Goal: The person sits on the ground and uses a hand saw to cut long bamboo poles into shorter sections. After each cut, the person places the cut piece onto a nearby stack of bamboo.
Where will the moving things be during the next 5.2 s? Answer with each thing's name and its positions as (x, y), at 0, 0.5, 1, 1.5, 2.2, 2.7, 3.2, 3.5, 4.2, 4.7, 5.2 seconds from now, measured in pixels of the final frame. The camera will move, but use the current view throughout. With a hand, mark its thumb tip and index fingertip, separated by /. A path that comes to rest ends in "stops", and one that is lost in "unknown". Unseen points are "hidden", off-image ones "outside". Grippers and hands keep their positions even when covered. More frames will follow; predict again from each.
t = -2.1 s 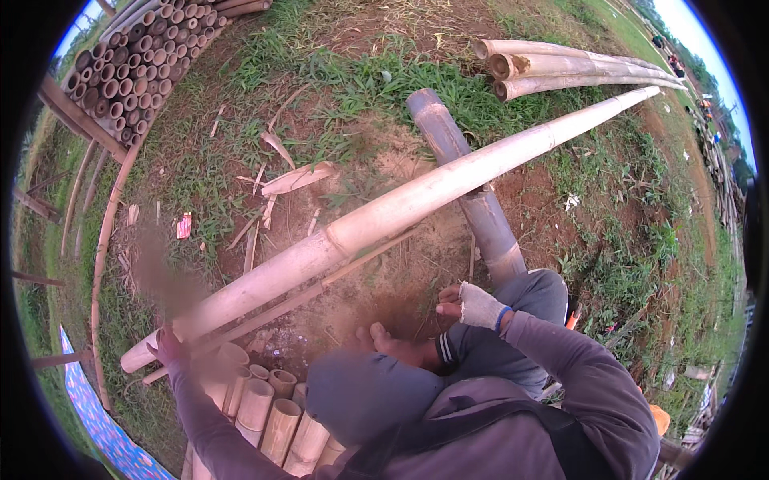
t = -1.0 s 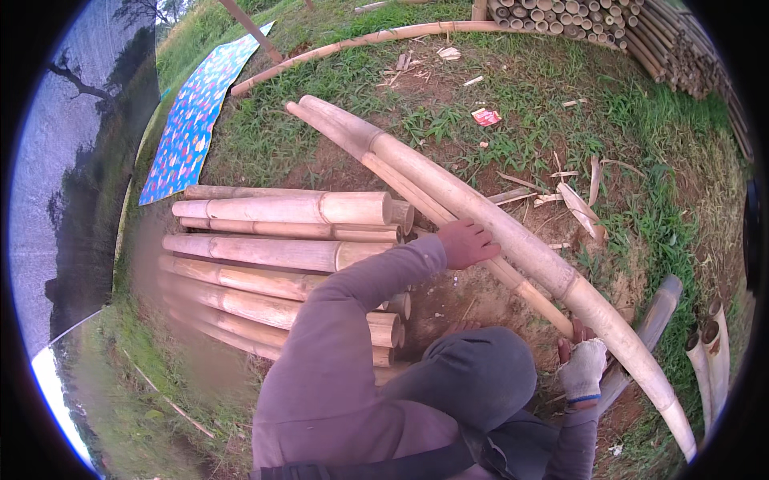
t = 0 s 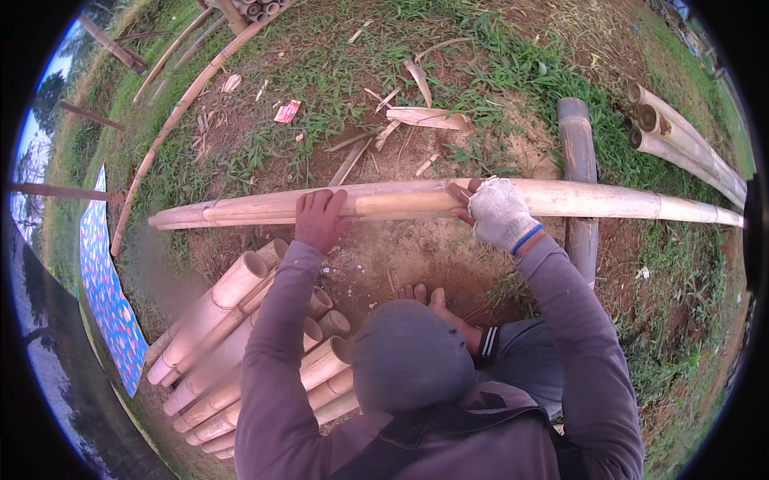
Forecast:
long pale bamboo pole: (547, 198) (597, 200) (616, 203) (605, 199) (596, 200) (587, 197) (588, 199) (589, 199) (605, 204) (595, 199) (597, 202)
thin bamboo measuring strip: (330, 206) (388, 202) (477, 198) (504, 204) (467, 200) (457, 198) (464, 198) (464, 197) (443, 238) (394, 239) (394, 239)
hand saw with orange handle: hidden hidden hidden (601, 370) (669, 321) (610, 257) (609, 245) (610, 241) (615, 244) (617, 240) (614, 228)
left hand: (352, 223)/(343, 193) (428, 215)/(425, 184) (501, 233)/(516, 181) (529, 217)/(545, 172) (532, 217)/(539, 178) (530, 218)/(540, 179) (533, 218)/(542, 181) (533, 219)/(543, 183) (543, 235)/(557, 204) (482, 221)/(483, 177) (486, 222)/(487, 182)
right hand: (457, 216)/(453, 189) (530, 209)/(528, 187) (566, 227)/(577, 202) (580, 370)/(594, 373) (624, 352)/(633, 351) (589, 298)/(599, 290) (588, 288)/(596, 284) (588, 281)/(593, 278) (585, 263)/(592, 262) (592, 267)/(606, 250) (597, 270)/(609, 252)

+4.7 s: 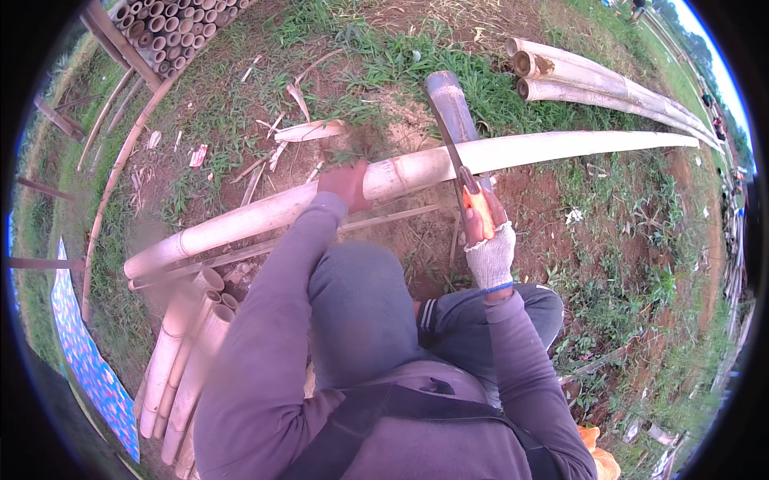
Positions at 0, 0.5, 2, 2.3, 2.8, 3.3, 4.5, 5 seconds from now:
hand saw with orange handle: (465, 178) (469, 174) (496, 271) (462, 163) (488, 222) (467, 174) (466, 179) (460, 162)
right hand: (472, 217)/(486, 197) (479, 218)/(491, 198) (509, 312)/(518, 286) (469, 199)/(482, 184) (503, 272)/(510, 266) (481, 217)/(488, 216) (476, 219)/(483, 217) (469, 195)/(479, 193)

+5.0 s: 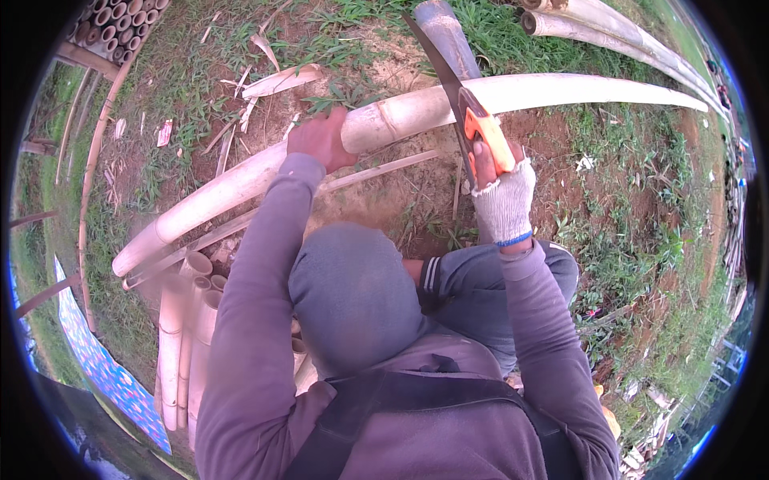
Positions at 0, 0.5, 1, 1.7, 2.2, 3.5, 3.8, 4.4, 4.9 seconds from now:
long pale bamboo pole: (483, 95) (486, 93) (482, 100) (480, 96) (486, 95) (471, 98) (493, 94) (501, 96) (490, 95)
hand saw with orange handle: (464, 106) (457, 88) (479, 137) (475, 136) (467, 116) (509, 229) (459, 97) (459, 93) (460, 102)
right hand: (477, 145)/(488, 142) (468, 117)/(478, 118) (499, 190)/(510, 183) (493, 186)/(506, 163) (485, 162)/(498, 140) (523, 278)/(538, 247) (472, 121)/(481, 107) (470, 122)/(481, 106) (476, 131)/(488, 113)

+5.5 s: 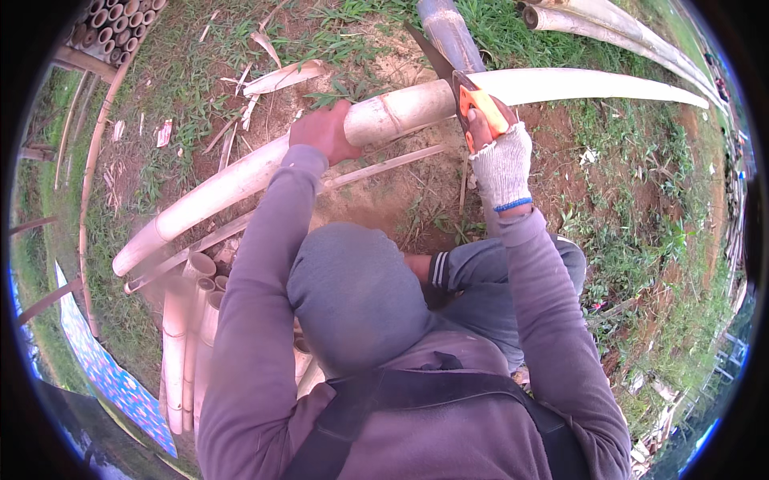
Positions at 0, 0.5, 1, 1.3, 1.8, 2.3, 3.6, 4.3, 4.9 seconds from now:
long pale bamboo pole: (490, 86) (484, 90) (477, 92) (471, 89) (475, 88) (477, 88) (467, 91) (472, 93) (473, 92)
hand saw with orange handle: (461, 88) (464, 102) (476, 140) (491, 182) (468, 119) (460, 106) (510, 224) (473, 139) (461, 109)
right hand: (473, 113)/(482, 98) (481, 136)/(490, 120) (493, 188)/(505, 168) (505, 233)/(515, 220) (482, 159)/(489, 150) (475, 135)/(483, 136) (518, 277)/(525, 262) (482, 183)/(492, 180) (466, 144)/(476, 151)

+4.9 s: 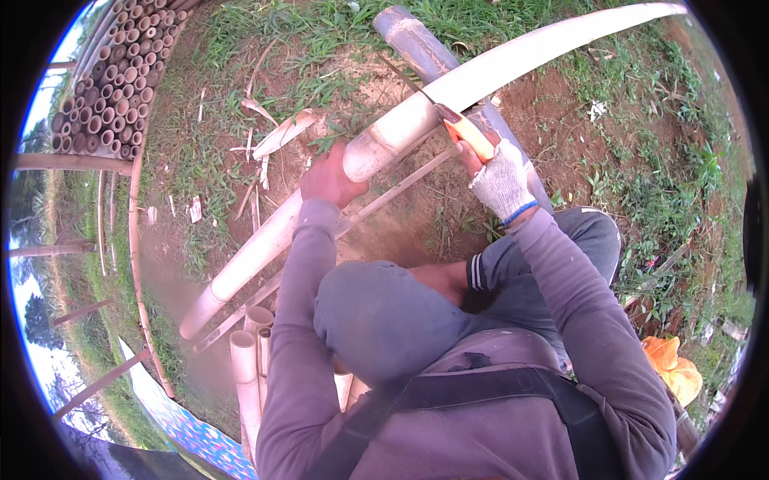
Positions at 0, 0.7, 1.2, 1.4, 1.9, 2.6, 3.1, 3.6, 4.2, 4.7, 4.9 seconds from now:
long pale bamboo pole: (457, 89) (449, 95) (452, 91) (447, 92) (447, 91) (450, 90) (551, 27) stops
short bamboo section with a green side: hidden hidden hidden hidden hidden hidden (261, 302) (255, 310) (265, 403) (258, 417) (257, 424)
hand saw with orange handle: (445, 113) (474, 158) (451, 129) (491, 187) (503, 205) (450, 142) (362, 287) (362, 287) (362, 287) (433, 179) (438, 181)
left hand: (363, 184)/(342, 145) (357, 192)/(340, 152) (364, 185)/(348, 142) (359, 187)/(342, 145) (356, 193)/(341, 149) (356, 193)/(340, 146) (346, 240)/(299, 206) (238, 305)/(248, 275) (250, 422)/(264, 417) (257, 341)/(234, 348) (265, 319)/(231, 328)
right hand: (460, 146)/(474, 148) (494, 214)/(505, 203) (470, 175)/(485, 177) (509, 241)/(517, 229) (520, 260)/(522, 251) (463, 187)/(476, 184) (446, 140)/(431, 136) (473, 120)/(450, 114) (306, 261)/(310, 247) (458, 203)/(460, 204) (461, 212)/(462, 203)

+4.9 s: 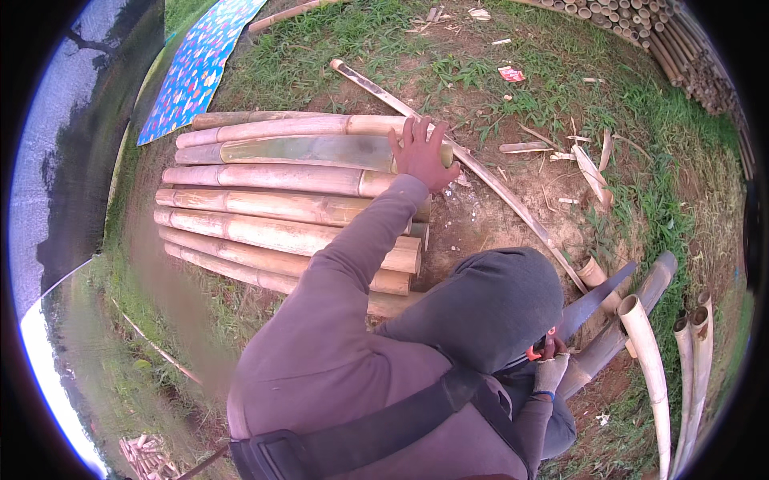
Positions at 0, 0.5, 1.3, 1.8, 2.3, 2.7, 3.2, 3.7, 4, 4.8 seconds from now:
short bamboo section with a green side: (318, 150) (388, 158) stops
left hand: (457, 166)/(441, 123) (452, 158)/(436, 113) (568, 264)/(586, 256) (570, 259)/(587, 248) (569, 259)/(587, 247) (572, 264)/(590, 252) stops
right hand: (551, 340)/(552, 337) (543, 338)/(553, 332) (585, 381)/(584, 384) (586, 374)/(586, 376) stops

